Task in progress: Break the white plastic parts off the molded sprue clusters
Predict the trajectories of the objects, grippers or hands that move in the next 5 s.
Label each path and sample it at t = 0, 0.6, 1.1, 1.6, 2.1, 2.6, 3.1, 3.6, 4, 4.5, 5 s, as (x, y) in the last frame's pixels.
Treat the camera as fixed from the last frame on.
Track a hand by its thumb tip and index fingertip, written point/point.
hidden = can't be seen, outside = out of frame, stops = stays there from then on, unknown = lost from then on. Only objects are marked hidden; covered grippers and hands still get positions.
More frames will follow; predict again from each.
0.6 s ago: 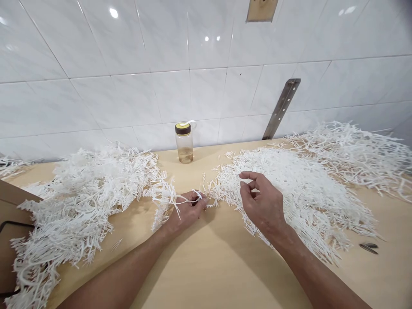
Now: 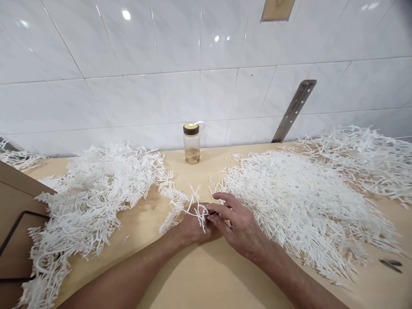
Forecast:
white plastic branched sprue cluster: (189, 209) (191, 208) (188, 208) (207, 193) (191, 186) (184, 201) (190, 205) (194, 205) (206, 219) (208, 217) (202, 219)
left hand: (218, 221)/(222, 223) (217, 220)/(223, 224) (216, 221)/(216, 225) (221, 206)/(221, 195) (186, 178)/(192, 178) (198, 182)/(189, 188) (207, 189)/(206, 190) (212, 195)/(211, 198) (228, 227)/(223, 230) (217, 196)/(209, 205) (204, 182)/(208, 189)
right hand: (216, 214)/(207, 208) (217, 212)/(212, 203) (215, 214)/(208, 215) (233, 201)/(233, 200) (216, 219)/(216, 221) (212, 217)/(205, 217) (225, 205)/(218, 209) (232, 192)/(221, 195) (221, 208)/(218, 195) (221, 204)/(224, 211) (211, 218)/(211, 216)

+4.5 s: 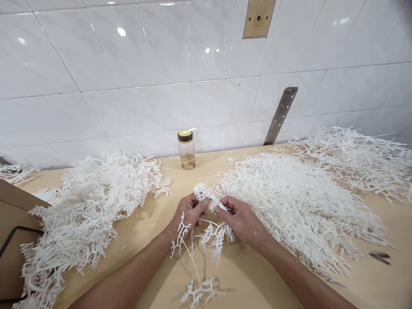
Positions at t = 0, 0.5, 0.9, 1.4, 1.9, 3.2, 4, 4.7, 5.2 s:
white plastic branched sprue cluster: (205, 221) (198, 224) (200, 222) (200, 221) (206, 219) (212, 232) (192, 203) stops
left hand: (212, 200)/(205, 209) (199, 187)/(204, 194) (197, 185)/(202, 194) (191, 183)/(202, 207) (216, 209)/(213, 218) (231, 237)/(226, 235) (204, 194)/(200, 202) stops
right hand: (216, 208)/(221, 215) (207, 222)/(208, 221) (216, 208)/(216, 209) (222, 203)/(222, 202) (225, 202)/(225, 200) (215, 201)/(216, 197) (214, 203)/(211, 203) (214, 211)/(214, 208) (213, 209)/(210, 204)

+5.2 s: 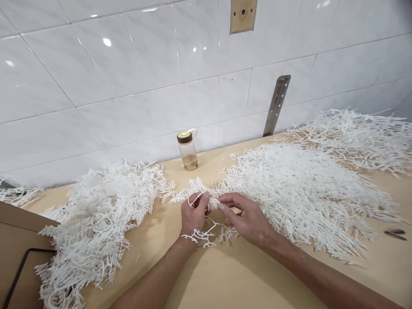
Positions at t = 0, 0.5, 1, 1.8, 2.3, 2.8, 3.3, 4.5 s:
left hand: (211, 193)/(210, 203) (218, 200)/(215, 211) (219, 199)/(215, 211) (212, 196)/(210, 209) (211, 194)/(208, 210) (214, 195)/(213, 206) (217, 198)/(213, 210) (217, 204)/(214, 214)
right hand: (222, 207)/(219, 202) (226, 201)/(223, 201) (225, 202)/(222, 203) (236, 196)/(236, 199) (225, 203)/(220, 203) (221, 203)/(218, 203) (222, 200)/(221, 203) (225, 206)/(225, 208)

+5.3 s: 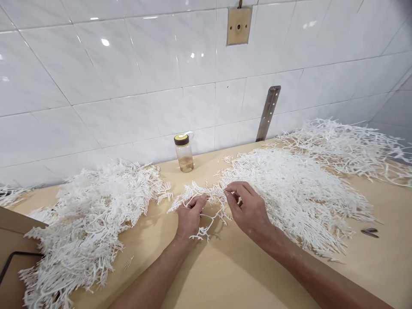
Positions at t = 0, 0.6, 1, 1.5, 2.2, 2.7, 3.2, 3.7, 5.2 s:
left hand: (208, 195)/(209, 201) (212, 198)/(214, 203) (216, 200)/(214, 210) (213, 200)/(213, 210) (210, 198)/(211, 208) (216, 202)/(216, 210) (213, 202)/(209, 212) (211, 204)/(209, 210) (216, 202)/(214, 199)
right hand: (229, 194)/(226, 195) (217, 201)/(216, 203) (218, 202)/(217, 204) (214, 206)/(215, 207) (216, 203)/(216, 206) (215, 203)/(220, 213) (213, 207)/(219, 214) (213, 208)/(222, 220) (217, 199)/(218, 207)

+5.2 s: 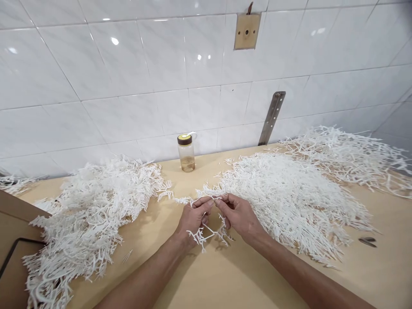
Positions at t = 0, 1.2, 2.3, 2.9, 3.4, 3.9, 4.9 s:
left hand: (215, 201)/(214, 199) (216, 201)/(215, 198) (212, 198)/(207, 209) (209, 195)/(202, 207) (212, 198)/(206, 210) (215, 199)/(210, 210) (216, 200)/(211, 212)
right hand: (216, 199)/(217, 207) (215, 201)/(216, 207) (211, 210)/(214, 216) (221, 204)/(218, 208) (216, 206)/(213, 207) (213, 205)/(213, 210) (215, 207)/(215, 213)

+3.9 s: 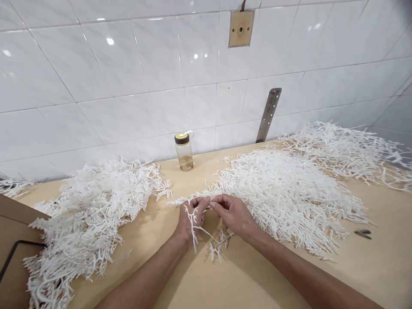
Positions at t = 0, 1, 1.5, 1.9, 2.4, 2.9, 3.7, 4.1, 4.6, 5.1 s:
left hand: (212, 197)/(208, 207) (214, 198)/(209, 209) (212, 197)/(205, 208) (207, 192)/(202, 201) (211, 195)/(206, 205) (213, 199)/(205, 208) (207, 199)/(208, 203) (215, 203)/(214, 208) (214, 202)/(210, 208) (211, 199)/(206, 206)
right hand: (211, 203)/(211, 208) (212, 205)/(213, 210) (212, 206)/(212, 213) (215, 204)/(216, 209) (215, 206)/(209, 203) (213, 210)/(212, 218) (233, 202)/(227, 204) (228, 191)/(226, 195) (221, 204)/(220, 207) (220, 202)/(218, 204)

